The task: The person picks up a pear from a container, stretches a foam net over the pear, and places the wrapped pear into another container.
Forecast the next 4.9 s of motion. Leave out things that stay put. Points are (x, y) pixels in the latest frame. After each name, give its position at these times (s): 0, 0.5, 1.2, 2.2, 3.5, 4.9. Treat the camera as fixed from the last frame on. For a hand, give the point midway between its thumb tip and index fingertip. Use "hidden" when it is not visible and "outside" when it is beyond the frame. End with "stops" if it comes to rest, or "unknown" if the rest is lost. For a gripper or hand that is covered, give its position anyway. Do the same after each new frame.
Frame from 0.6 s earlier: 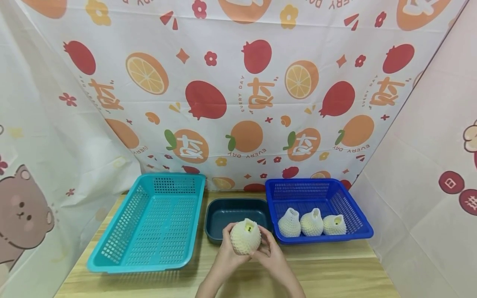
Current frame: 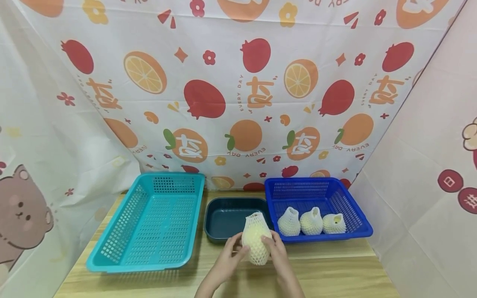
pear in white foam net: (256, 239) (253, 246) (243, 240) (239, 240) (248, 246) (261, 242)
left hand: (234, 239) (236, 246) (231, 242) (223, 238) (231, 246) (242, 250)
right hand: (251, 234) (248, 237) (244, 239) (244, 239) (242, 245) (248, 243)

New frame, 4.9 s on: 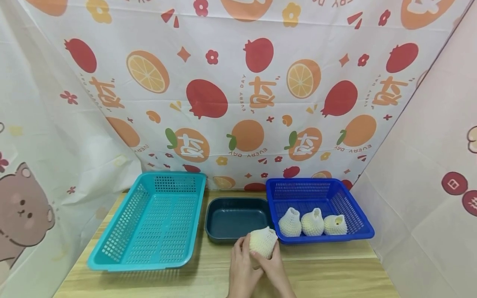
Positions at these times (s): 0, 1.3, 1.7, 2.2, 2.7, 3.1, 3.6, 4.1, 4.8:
pear in white foam net: (262, 243) (303, 240) (311, 240) (322, 228) (324, 207) (311, 184) (300, 192) (297, 199) (296, 205)
left hand: (243, 250) (264, 227) stops
right hand: (249, 243) (297, 240) (303, 239) (315, 229) (315, 206) (302, 180) (292, 189) (289, 198) (288, 204)

